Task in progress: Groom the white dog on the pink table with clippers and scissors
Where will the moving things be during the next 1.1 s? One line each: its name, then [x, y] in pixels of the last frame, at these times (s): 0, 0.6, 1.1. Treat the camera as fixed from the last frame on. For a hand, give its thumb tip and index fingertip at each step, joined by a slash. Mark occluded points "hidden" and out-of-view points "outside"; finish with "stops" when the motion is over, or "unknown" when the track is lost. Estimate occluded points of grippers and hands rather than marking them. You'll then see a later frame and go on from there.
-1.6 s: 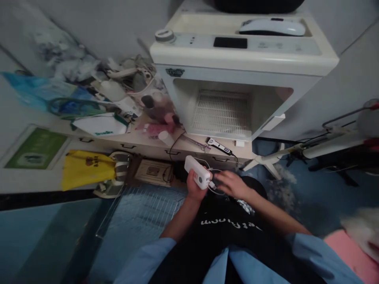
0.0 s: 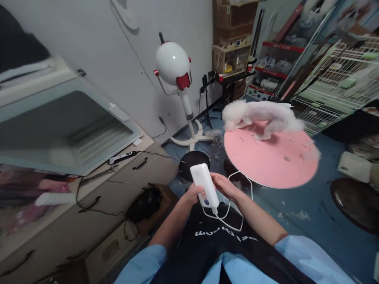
white power bank: [204, 185] [154, 184] [148, 148]
white charging cable: [240, 225] [212, 185] [175, 182]
left hand: [204, 188]/[210, 185] [157, 184]/[154, 183] [149, 146]/[149, 144]
right hand: [211, 177]/[207, 180] [279, 151]/[280, 156] [217, 164]/[218, 166]

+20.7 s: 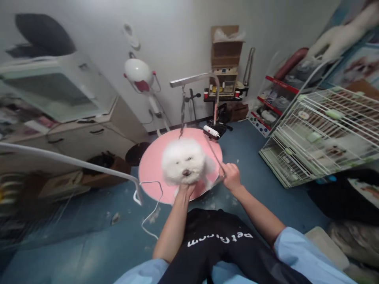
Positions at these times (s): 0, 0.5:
metal grooming comb: [215, 155] [219, 165]
silver grooming scissors: [217, 182] [208, 190]
left hand: [188, 166]/[188, 169] [190, 158]/[194, 157]
right hand: [216, 173]/[211, 168] [210, 183]/[211, 176]

